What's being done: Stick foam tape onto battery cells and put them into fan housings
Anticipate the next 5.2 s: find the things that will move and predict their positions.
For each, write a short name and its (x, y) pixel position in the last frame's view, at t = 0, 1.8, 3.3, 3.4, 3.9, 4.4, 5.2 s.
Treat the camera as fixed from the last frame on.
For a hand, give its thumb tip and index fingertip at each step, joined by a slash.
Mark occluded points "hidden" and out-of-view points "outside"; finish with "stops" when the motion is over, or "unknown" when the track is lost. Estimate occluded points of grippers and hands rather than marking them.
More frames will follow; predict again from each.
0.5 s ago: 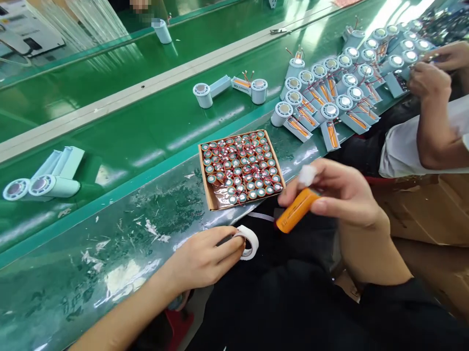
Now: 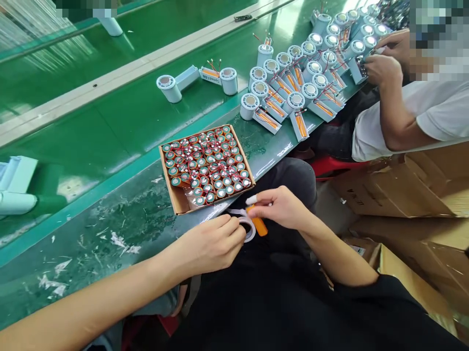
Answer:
orange battery cell: (257, 220) (289, 142) (215, 94) (215, 94) (215, 94) (215, 94) hidden
small, nearly used-up foam tape roll: (245, 228) (214, 173) (304, 132) (363, 143) (416, 255) (311, 194) (291, 202)
light blue fan housing: (177, 83) (190, 117) (201, 89) stops
left hand: (239, 240)/(238, 238) (174, 125)/(181, 122) (197, 133)/(197, 102) (236, 226)/(250, 220) (271, 182)/(273, 188) outside (250, 166)/(249, 165)
right hand: (247, 213)/(250, 209) (269, 129)/(281, 111) (315, 147)/(330, 81) (439, 162)/(468, 77) (463, 286)/outside (353, 211)/(367, 176) (306, 199)/(302, 190)

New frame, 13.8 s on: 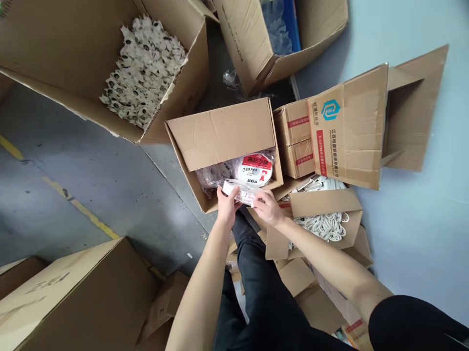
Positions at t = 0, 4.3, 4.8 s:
plastic-wrapped pack of foam tape rolls: (248, 182) hidden outside

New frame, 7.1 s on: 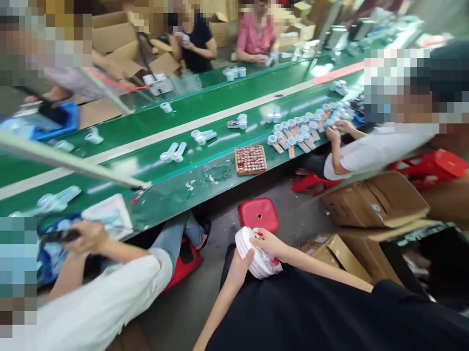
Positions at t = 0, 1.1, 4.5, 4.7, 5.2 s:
pair of light blue fan housings: hidden hidden (188, 157) (192, 155) (174, 186)

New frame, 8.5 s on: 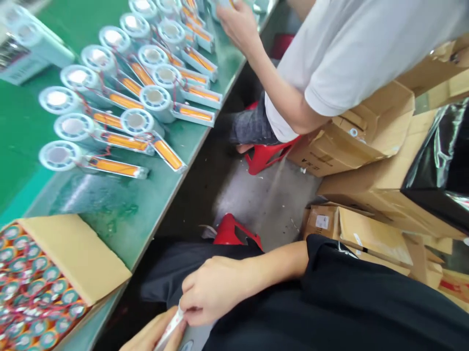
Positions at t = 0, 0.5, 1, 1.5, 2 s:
large white foam tape roll: (178, 330) (186, 324) (200, 287) (197, 301) (196, 319)
right hand: (183, 318)/(191, 311) (199, 307)/(209, 318) (214, 279)/(217, 286) (205, 286)/(209, 287) (208, 302)/(215, 303)

